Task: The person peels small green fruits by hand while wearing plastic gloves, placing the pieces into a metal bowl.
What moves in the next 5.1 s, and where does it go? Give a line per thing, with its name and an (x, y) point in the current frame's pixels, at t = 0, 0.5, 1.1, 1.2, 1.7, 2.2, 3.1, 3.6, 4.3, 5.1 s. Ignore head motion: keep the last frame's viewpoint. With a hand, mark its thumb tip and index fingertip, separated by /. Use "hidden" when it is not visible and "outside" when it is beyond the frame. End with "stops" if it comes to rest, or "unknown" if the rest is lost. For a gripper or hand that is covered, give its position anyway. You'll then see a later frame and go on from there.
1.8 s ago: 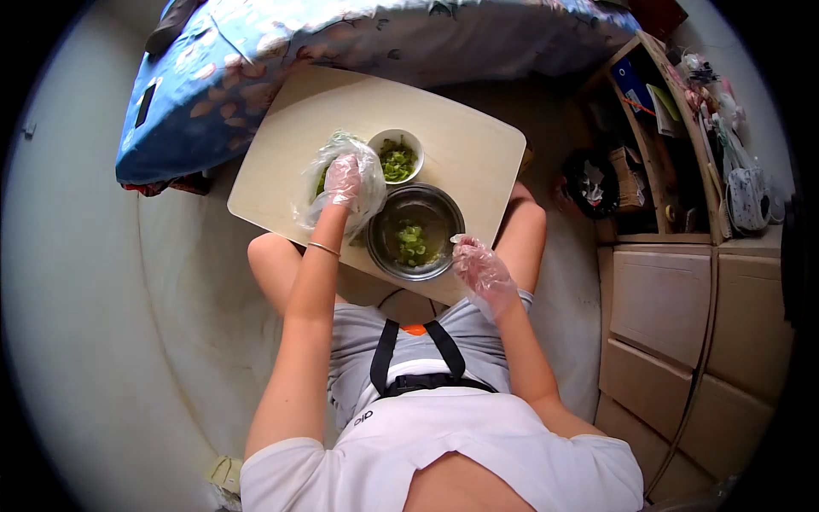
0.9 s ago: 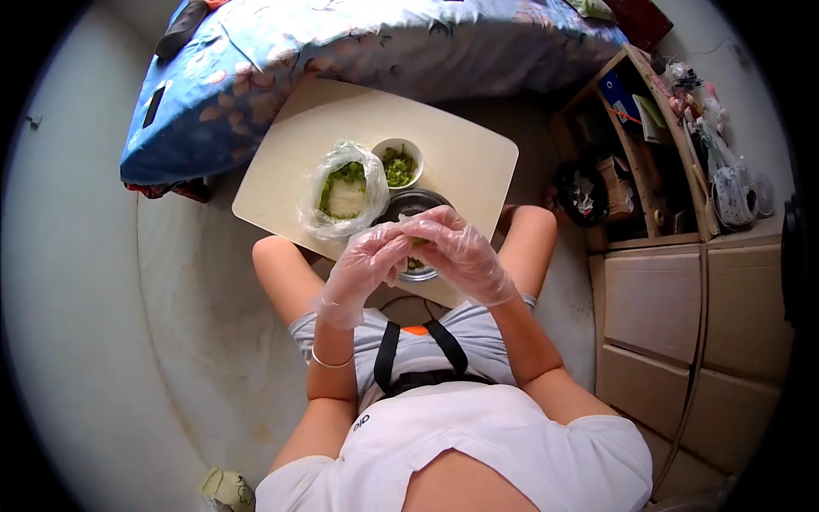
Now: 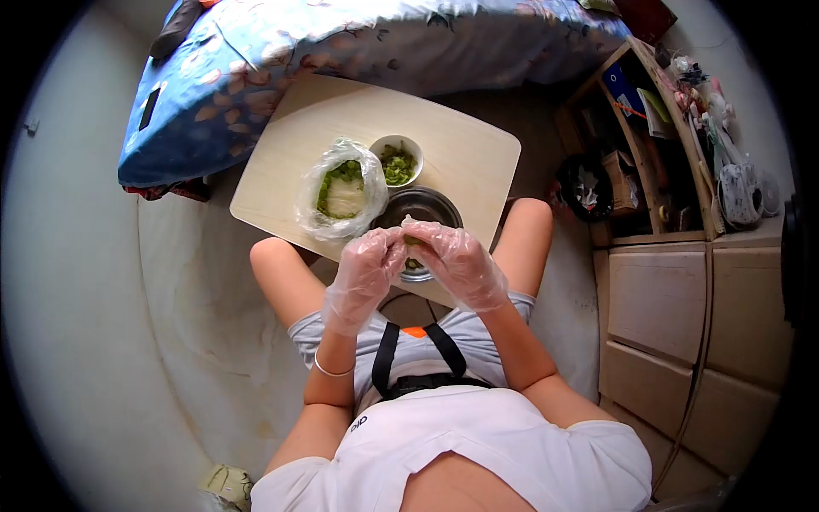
left hand: (401, 249)/(406, 237) (398, 238)/(403, 234) (396, 233)/(402, 233) (386, 230)/(390, 224) (411, 240)/(413, 226) (407, 238)/(407, 231) (403, 232)/(403, 221) (413, 244)/(416, 232) (406, 237)/(404, 232) (397, 227)/(405, 228)
right hand: (415, 249)/(408, 229) (420, 235)/(406, 220) (424, 234)/(413, 216) (425, 233)/(415, 214) (418, 243)/(416, 223) (415, 246)/(413, 230) (427, 233)/(414, 215) (429, 233)/(424, 224) (415, 241)/(411, 228) (428, 231)/(427, 223)

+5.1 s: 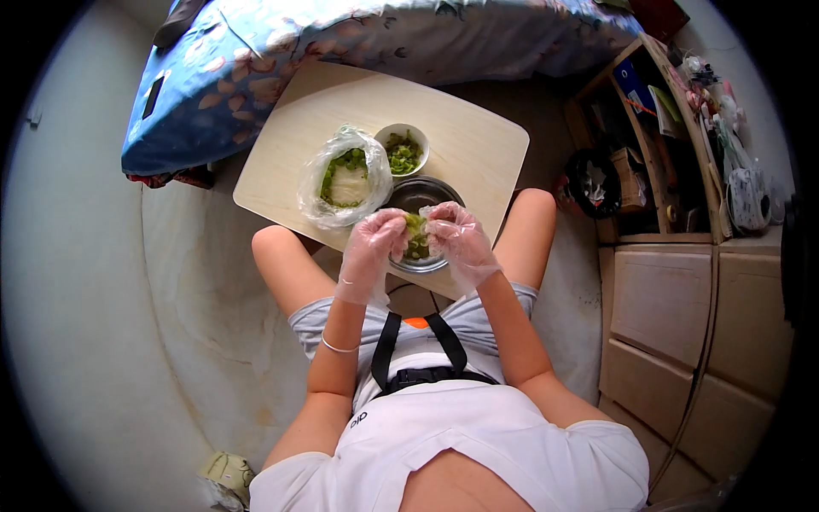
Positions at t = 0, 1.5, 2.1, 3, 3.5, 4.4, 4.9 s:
left hand: (400, 217)/(408, 219) (393, 143)/(397, 130) (388, 142)/(393, 136) (408, 231)/(407, 218) (410, 233)/(410, 224) (409, 224)/(413, 226) (408, 223)/(414, 229)
right hand: (432, 222)/(431, 214) (432, 234)/(426, 224) (432, 234)/(425, 226) (418, 223)/(416, 216) (421, 231)/(416, 223) (419, 227)/(413, 218) (421, 228)/(413, 217)

